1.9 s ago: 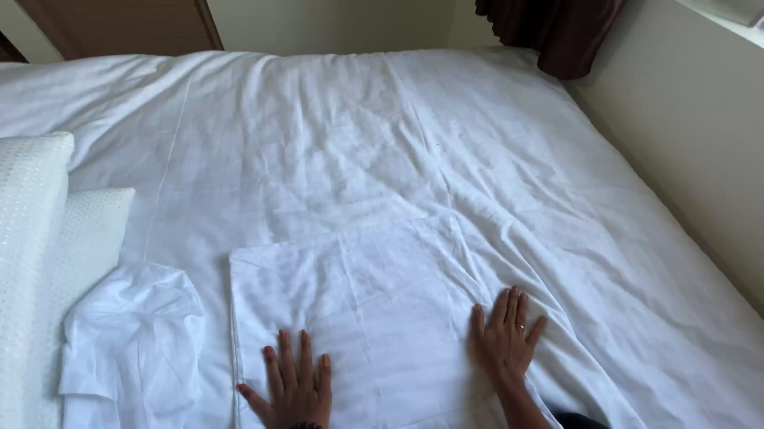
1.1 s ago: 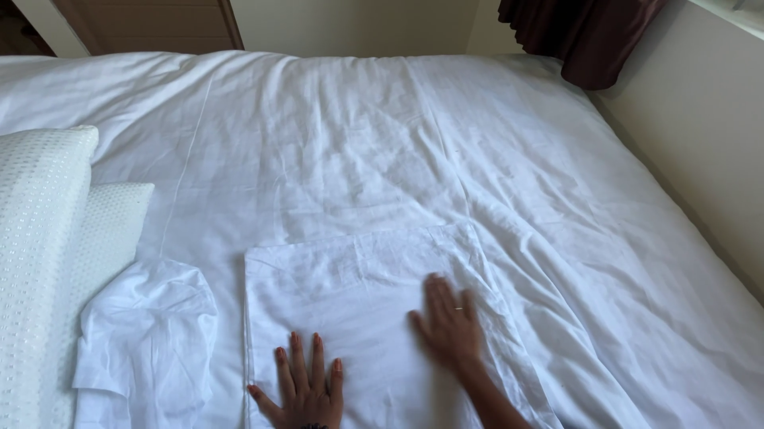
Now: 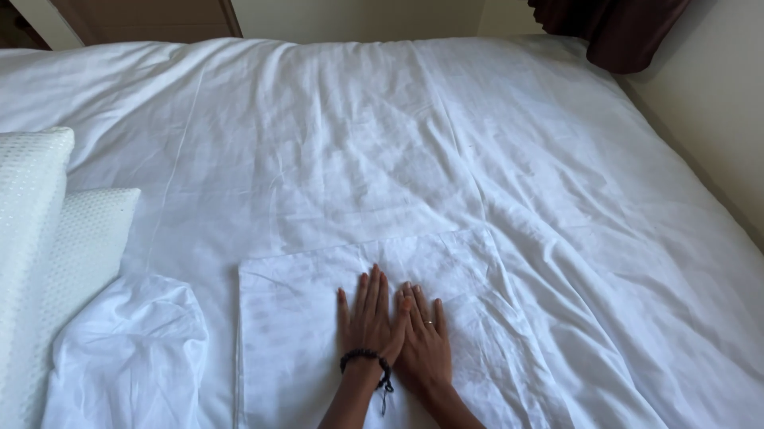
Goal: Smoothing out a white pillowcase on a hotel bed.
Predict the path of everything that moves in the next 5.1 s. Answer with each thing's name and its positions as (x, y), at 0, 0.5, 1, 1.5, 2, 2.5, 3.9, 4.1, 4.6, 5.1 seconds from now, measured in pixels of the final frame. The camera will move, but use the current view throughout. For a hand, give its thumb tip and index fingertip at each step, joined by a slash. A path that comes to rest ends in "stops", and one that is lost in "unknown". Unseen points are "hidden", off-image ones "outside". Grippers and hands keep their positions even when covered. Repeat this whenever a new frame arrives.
left hand: (409, 301)/(379, 272) (354, 271)/(323, 246) (259, 302)/(227, 279) (278, 299)/(253, 268) (279, 300)/(254, 269) (306, 309)/(279, 277) (373, 415)/(355, 378) (324, 411)/(301, 384) (336, 398)/(286, 383) (354, 334)/(332, 303)
right hand: (389, 332)/(402, 291) (389, 325)/(402, 289) (386, 323)/(401, 287) (319, 292)/(335, 256) (445, 254)/(465, 228) (410, 287)/(433, 258) (398, 404)/(417, 360) (459, 379)/(482, 343) (486, 347)/(514, 318) (388, 353)/(401, 310)

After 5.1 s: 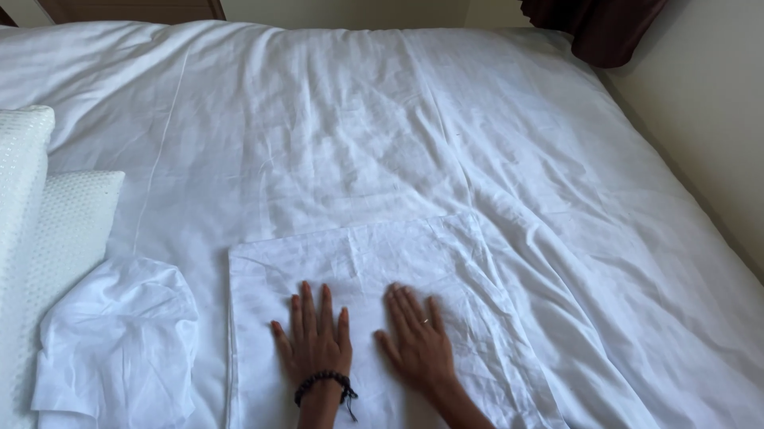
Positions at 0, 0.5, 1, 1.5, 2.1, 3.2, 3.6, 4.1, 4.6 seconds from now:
white pillowcase: (376, 338) (376, 338) (376, 338) (376, 338) (376, 338) (376, 338) (371, 333) (385, 357) (338, 61)
left hand: (345, 314)/(324, 285) (295, 273)/(275, 248) (371, 297)/(353, 267) (360, 254)/(353, 228) (274, 246)/(256, 222) (363, 248)/(347, 214) (311, 258)/(290, 225) (268, 341)/(249, 317) (148, 6)/outside
right hand: (377, 332)/(390, 291) (437, 271)/(459, 240) (381, 311)/(387, 277) (366, 257)/(373, 226) (447, 228)/(471, 204) (364, 258)/(368, 223) (435, 234)/(453, 221) (504, 323)/(506, 311) outside

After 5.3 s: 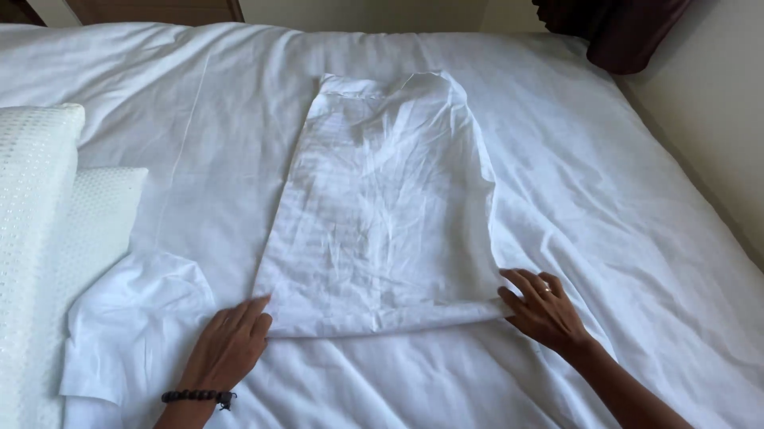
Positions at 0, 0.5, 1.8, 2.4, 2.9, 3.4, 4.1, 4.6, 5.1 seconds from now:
white pillowcase: (382, 209) (396, 229) (402, 257) stops
left hand: (254, 332)/(256, 325) (290, 392)/(310, 374) (388, 410)/(355, 374) (392, 406)/(368, 367) (388, 407)/(361, 368) (399, 397)/(366, 361) (386, 368)/(349, 330) (316, 369)/(273, 342) (294, 364)/(265, 352)
right hand: (506, 320)/(498, 288) (551, 326)/(546, 316) (475, 360)/(487, 328) (391, 398)/(403, 354) (519, 338)/(549, 315) (410, 388)/(420, 344) stops

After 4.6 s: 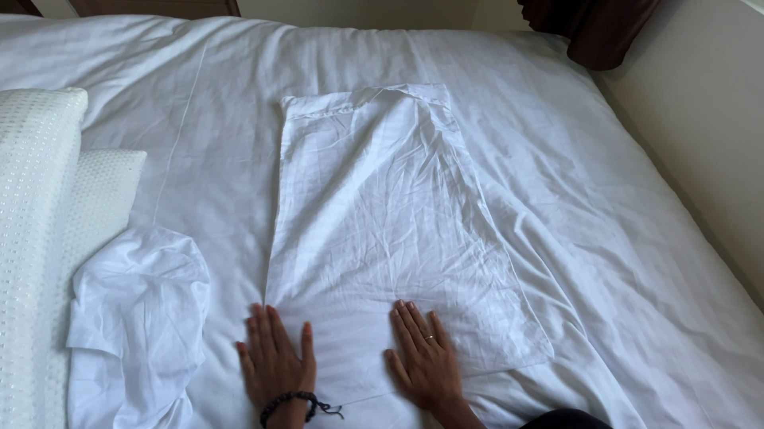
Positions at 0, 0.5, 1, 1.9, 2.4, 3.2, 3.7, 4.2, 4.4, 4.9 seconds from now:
left hand: (306, 328)/(267, 304) (286, 326)/(259, 315) (273, 314)/(270, 327) (273, 330)/(265, 346) (275, 321)/(264, 336) (289, 339)/(268, 346) (291, 355)/(253, 322) (277, 375)/(271, 326) (278, 354)/(278, 317) (264, 337)/(244, 281)
right hand: (389, 350)/(397, 309) (391, 350)/(399, 309) (392, 351)/(400, 310) (393, 349)/(400, 310) (520, 293)/(540, 275) (531, 313)/(524, 301) (542, 333)/(532, 317) (536, 351)/(520, 315) (522, 343)/(515, 309) (530, 318)/(527, 281)

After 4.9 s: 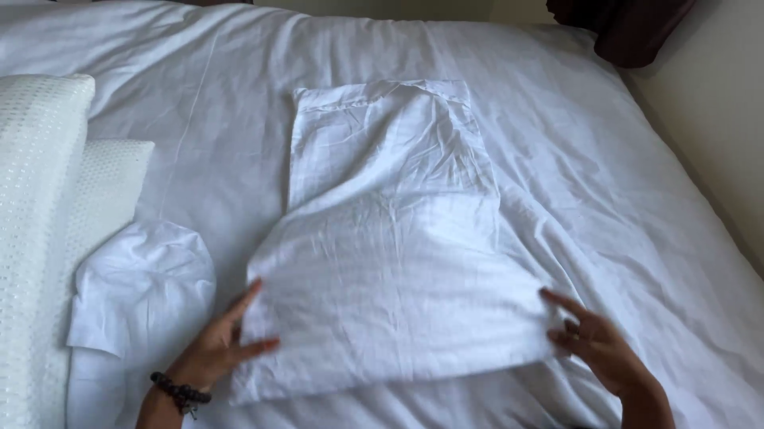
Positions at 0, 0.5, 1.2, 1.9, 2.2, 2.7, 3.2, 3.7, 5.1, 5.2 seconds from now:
left hand: (273, 339)/(256, 279) (294, 394)/(297, 321) (278, 387)/(269, 309) (266, 351)/(248, 273) (269, 387)/(258, 305) (260, 405)/(268, 323) (367, 342)/(343, 301) (359, 346)/(347, 306) (369, 345)/(345, 303) (370, 345)/(345, 303)
right hand: (550, 333)/(548, 293) (548, 360)/(535, 314) (541, 370)/(521, 334) (532, 346)/(520, 290) (542, 364)/(517, 303) (546, 355)/(521, 314) (465, 325)/(481, 295) (341, 356)/(353, 310) (434, 334)/(459, 305) (456, 331)/(483, 305)

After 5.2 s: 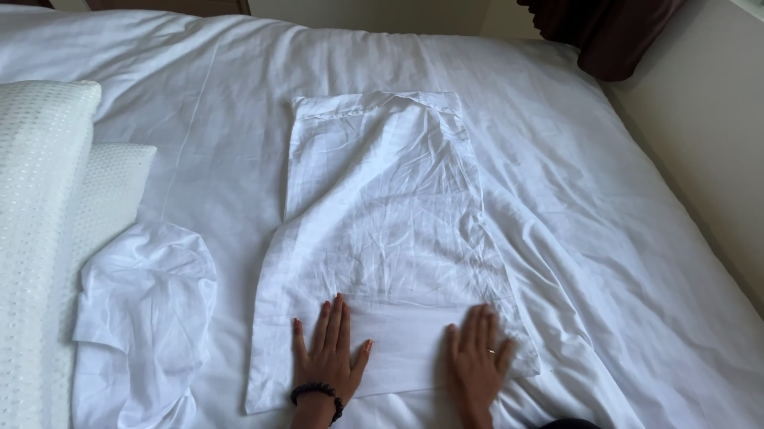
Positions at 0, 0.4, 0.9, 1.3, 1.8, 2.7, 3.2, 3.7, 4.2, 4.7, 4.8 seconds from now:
left hand: (368, 344)/(342, 303) (367, 345)/(341, 304) (350, 346)/(338, 305) (364, 344)/(339, 303) (364, 347)/(339, 306) (368, 346)/(342, 305) (430, 331)/(401, 297) (406, 283)/(384, 253) (325, 295)/(297, 264) (305, 339)/(272, 306) (305, 347)/(271, 313)
right hand: (450, 330)/(476, 304) (487, 317)/(523, 309) (341, 340)/(344, 300) (412, 283)/(425, 252) (445, 300)/(474, 278) (478, 301)/(503, 278) (407, 339)/(413, 299) (406, 339)/(414, 301) (408, 339)/(414, 301) (392, 338)/(407, 303) (367, 343)/(387, 306)

